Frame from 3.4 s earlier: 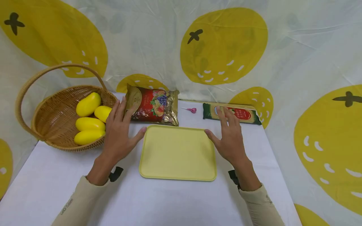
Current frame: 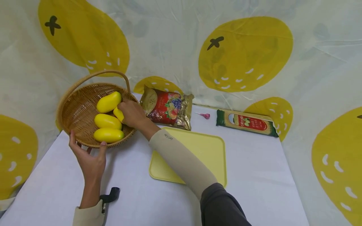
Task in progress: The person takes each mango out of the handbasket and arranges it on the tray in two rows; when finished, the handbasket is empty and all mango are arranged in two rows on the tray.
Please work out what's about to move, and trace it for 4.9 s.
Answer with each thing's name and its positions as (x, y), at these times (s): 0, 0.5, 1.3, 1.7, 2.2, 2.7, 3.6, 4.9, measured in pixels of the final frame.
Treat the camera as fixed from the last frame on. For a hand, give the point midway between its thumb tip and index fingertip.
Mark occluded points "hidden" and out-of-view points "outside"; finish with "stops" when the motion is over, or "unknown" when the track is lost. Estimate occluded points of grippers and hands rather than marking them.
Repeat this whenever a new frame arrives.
yellow mango: (119, 114) (120, 114) (127, 111) (147, 113) (168, 125) (174, 133) stops
right hand: (124, 115) (122, 115) (131, 110) (153, 112) (174, 124) (179, 133) (166, 124) (108, 127)

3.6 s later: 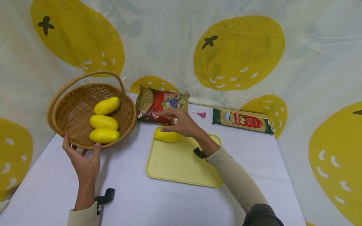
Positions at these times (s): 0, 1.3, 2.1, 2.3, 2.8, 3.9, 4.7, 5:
yellow mango: (105, 136) (105, 136) (104, 136) (104, 136) (101, 132) (135, 119) (177, 126) (189, 128)
right hand: (162, 123) (103, 127) (102, 134) (102, 135) (102, 130) (139, 119) (182, 125) (195, 129)

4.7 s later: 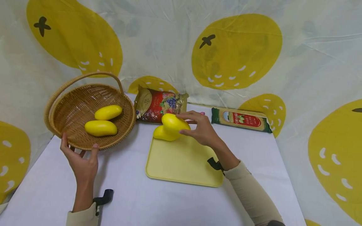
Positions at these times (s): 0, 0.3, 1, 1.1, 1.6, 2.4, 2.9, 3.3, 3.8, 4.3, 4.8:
yellow mango: (176, 125) (188, 127) (200, 135) (200, 135) (200, 140) stops
right hand: (181, 124) (194, 128) (205, 136) (205, 137) (204, 134) (159, 118) (122, 117) (102, 121) (95, 123) (97, 127) (99, 131)

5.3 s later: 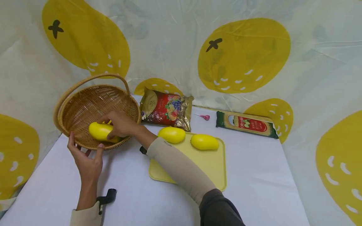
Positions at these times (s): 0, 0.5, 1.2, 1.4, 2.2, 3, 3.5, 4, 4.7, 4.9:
yellow mango: (104, 132) (105, 125) (127, 123) (136, 127) (164, 149) (168, 154) (165, 155) stops
right hand: (104, 131) (108, 123) (130, 122) (141, 126) (168, 148) (172, 152) (158, 136) (132, 124) (113, 123) (112, 125)

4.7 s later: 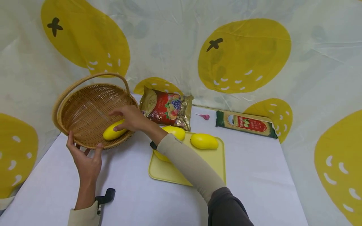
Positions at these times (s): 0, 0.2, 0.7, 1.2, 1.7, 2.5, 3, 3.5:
yellow mango: (115, 131) (115, 131) (115, 130) (112, 131) (107, 128) (126, 125) (153, 133) (179, 142)
right hand: (113, 122) (112, 124) (112, 127) (111, 132) (107, 127) (127, 125) (153, 133) (181, 141)

